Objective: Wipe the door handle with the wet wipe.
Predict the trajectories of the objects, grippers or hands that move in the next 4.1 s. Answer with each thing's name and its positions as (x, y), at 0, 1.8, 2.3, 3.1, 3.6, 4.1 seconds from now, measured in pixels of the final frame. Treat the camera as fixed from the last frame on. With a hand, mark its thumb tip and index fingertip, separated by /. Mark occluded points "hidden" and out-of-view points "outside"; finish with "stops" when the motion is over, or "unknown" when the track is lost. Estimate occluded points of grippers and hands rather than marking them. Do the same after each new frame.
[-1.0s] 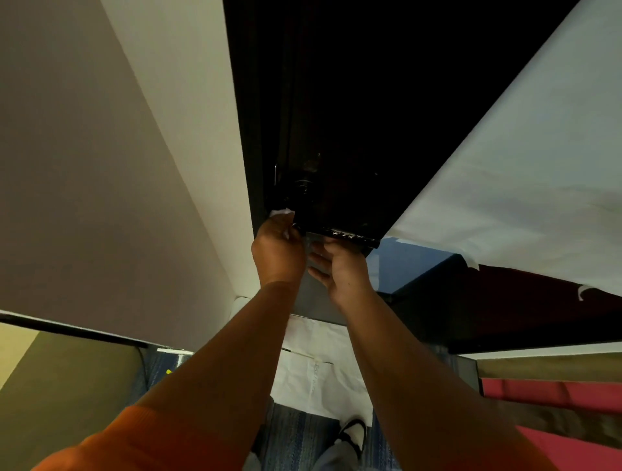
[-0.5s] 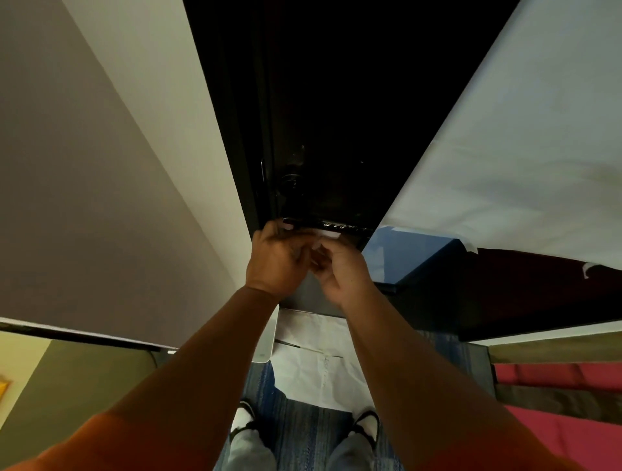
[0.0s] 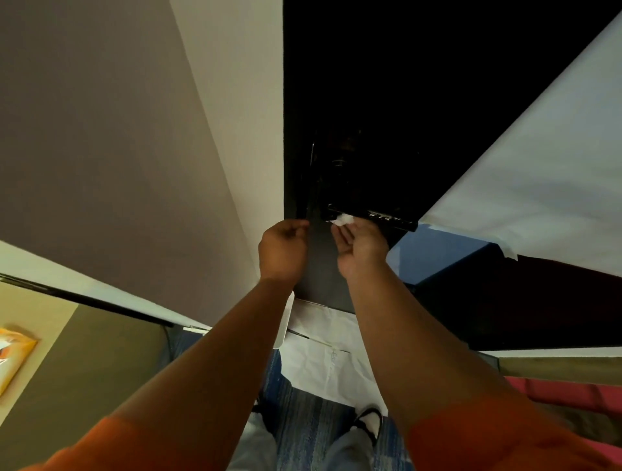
white wet wipe: (342, 219) (343, 221) (338, 227) (329, 237) (293, 265) (278, 305)
left hand: (302, 228)/(312, 223) (330, 217)/(327, 222) (317, 221)/(320, 221) (323, 245)/(318, 230) (293, 261)/(281, 257) (268, 305)/(270, 302)

